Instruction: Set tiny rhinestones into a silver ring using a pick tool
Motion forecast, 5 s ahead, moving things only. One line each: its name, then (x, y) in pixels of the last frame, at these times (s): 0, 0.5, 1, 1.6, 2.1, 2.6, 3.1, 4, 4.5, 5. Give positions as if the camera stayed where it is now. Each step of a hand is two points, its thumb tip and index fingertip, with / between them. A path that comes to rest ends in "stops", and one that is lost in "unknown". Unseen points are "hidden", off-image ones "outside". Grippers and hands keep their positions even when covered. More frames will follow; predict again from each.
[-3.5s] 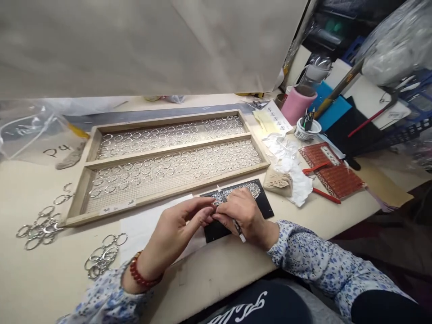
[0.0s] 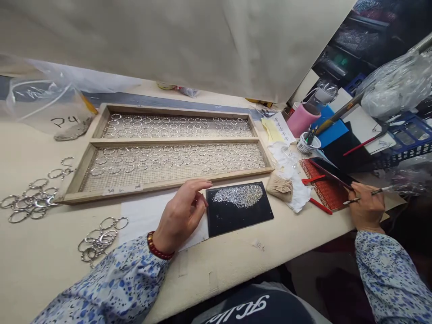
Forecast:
pick tool with white tips: (362, 197) (326, 191) (314, 191) (319, 190) (315, 191) (311, 193) (314, 196) (341, 175) (336, 174) (347, 179)
smartphone: (332, 176) (326, 170) (326, 170) (326, 170) (326, 170) (326, 170) (326, 170) (326, 167) (324, 165) (326, 168)
crumpled white tissue: (298, 190) (298, 190) (298, 190) (298, 190) (298, 190) (297, 186) (296, 186) (290, 183) stops
left hand: (201, 197)/(211, 186) (201, 197)/(213, 188) (202, 197)/(212, 189) (228, 237)/(226, 189) (223, 232)/(223, 188) (220, 228)/(218, 185) (218, 228)/(218, 187) (217, 208)/(218, 186) (214, 204)/(216, 186) (210, 201)/(216, 187)
right hand: (348, 188)/(346, 187) (314, 186)/(313, 182) (301, 185)/(301, 180) (302, 186)/(306, 176) (291, 199)/(298, 182) (295, 191)/(296, 189) (297, 193)/(298, 194) (336, 168)/(331, 165) (332, 169)/(327, 168) (326, 179)/(336, 169)

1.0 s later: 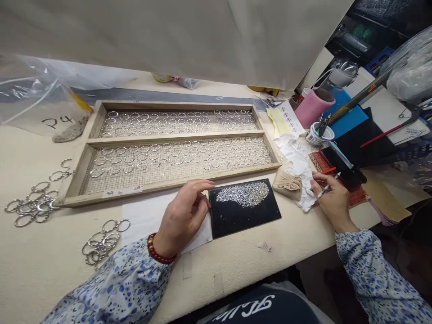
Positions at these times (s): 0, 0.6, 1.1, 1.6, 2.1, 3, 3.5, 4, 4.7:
pick tool with white tips: (326, 188) (332, 188) (327, 188) (323, 190) (326, 194) (358, 170) (352, 168) (364, 173) (373, 183)
smartphone: (343, 167) (343, 167) (343, 167) (343, 167) (343, 167) (340, 161) (338, 159) (340, 162) (337, 164)
left hand: (203, 198)/(214, 189) (232, 238)/(230, 188) (228, 232)/(226, 187) (224, 228)/(221, 184) (222, 228)/(221, 186) (220, 210)/(219, 187) (216, 206)/(217, 187) (212, 203)/(217, 188) (211, 201)/(219, 188)
right hand: (311, 181)/(311, 176) (312, 182)/(317, 171) (299, 197)/(307, 178) (305, 188)/(305, 186) (307, 190)/(308, 190) (352, 162)/(346, 159) (347, 163)/(341, 162) (339, 174)/(351, 163) (364, 172)/(362, 169)

